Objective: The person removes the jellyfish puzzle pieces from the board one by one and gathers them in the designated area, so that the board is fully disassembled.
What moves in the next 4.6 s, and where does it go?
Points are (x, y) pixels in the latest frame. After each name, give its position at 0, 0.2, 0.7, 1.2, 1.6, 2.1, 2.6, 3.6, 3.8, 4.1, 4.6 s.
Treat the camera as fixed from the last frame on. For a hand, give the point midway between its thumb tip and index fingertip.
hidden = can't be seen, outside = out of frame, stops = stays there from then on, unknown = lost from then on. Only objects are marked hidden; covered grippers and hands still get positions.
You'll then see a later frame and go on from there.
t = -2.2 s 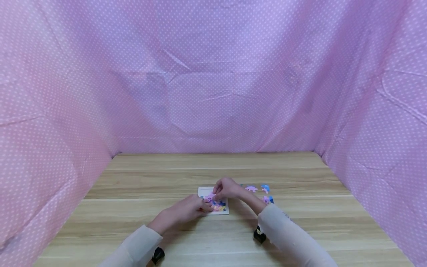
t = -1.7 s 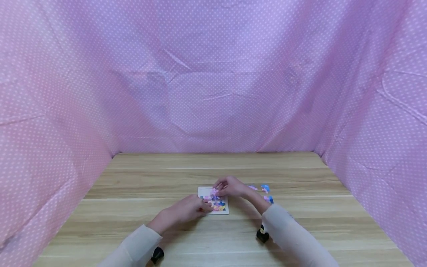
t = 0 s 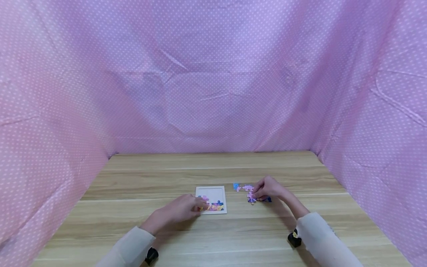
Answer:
right hand: (252, 198) (252, 199) (253, 196) (244, 191) (232, 192) (214, 193) (202, 196) (201, 201) stops

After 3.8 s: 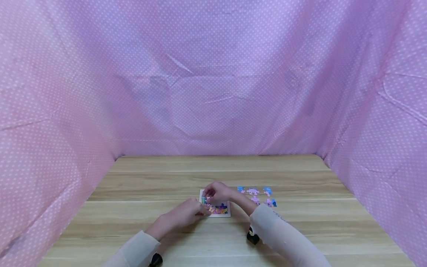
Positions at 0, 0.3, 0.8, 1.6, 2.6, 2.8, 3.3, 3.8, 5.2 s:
green and pink puzzle piece: (206, 200) (206, 200) (206, 199) (208, 194) (239, 198) (241, 200) stops
right hand: (205, 202) (204, 202) (204, 202) (206, 196) (239, 198) (241, 200) (243, 202) (244, 201) (223, 202)

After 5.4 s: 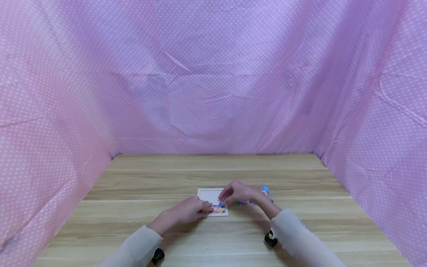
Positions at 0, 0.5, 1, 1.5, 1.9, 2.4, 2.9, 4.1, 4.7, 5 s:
yellow and dark blue corner puzzle piece: (221, 208) (221, 207) (221, 207) (231, 204) (243, 204) (256, 205) (265, 210) (267, 213) stops
left hand: (210, 215) (210, 215) (210, 216) (204, 220) (206, 220) (207, 216) (200, 221) (206, 216) stops
right hand: (220, 204) (218, 208) (219, 207) (227, 203) (241, 201) (256, 202) (265, 208) (266, 204) (246, 196) (235, 197)

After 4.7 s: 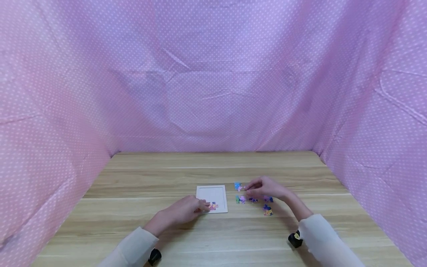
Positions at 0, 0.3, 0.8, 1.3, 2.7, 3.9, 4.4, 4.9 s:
pink and orange puzzle piece: (213, 206) (213, 206) (213, 206) (212, 206) (215, 204) (246, 204) (250, 207) (252, 207)
right hand: (246, 193) (235, 194) (220, 199) (212, 204) (215, 205) (247, 204) (252, 207) (253, 205)

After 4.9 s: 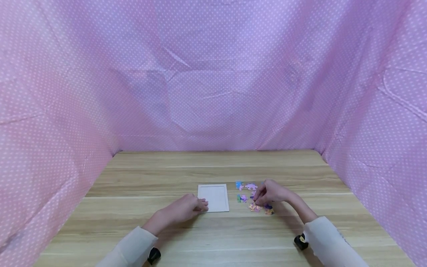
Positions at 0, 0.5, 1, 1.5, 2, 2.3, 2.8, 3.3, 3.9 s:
yellow corner puzzle piece with light blue tab: (206, 204) (206, 204) (206, 204) (206, 204) (205, 205) (205, 204) (207, 202) (221, 201) (239, 205)
right hand: (255, 204) (241, 196) (221, 195) (206, 201) (203, 206) (204, 207) (207, 202) (219, 200) (238, 202)

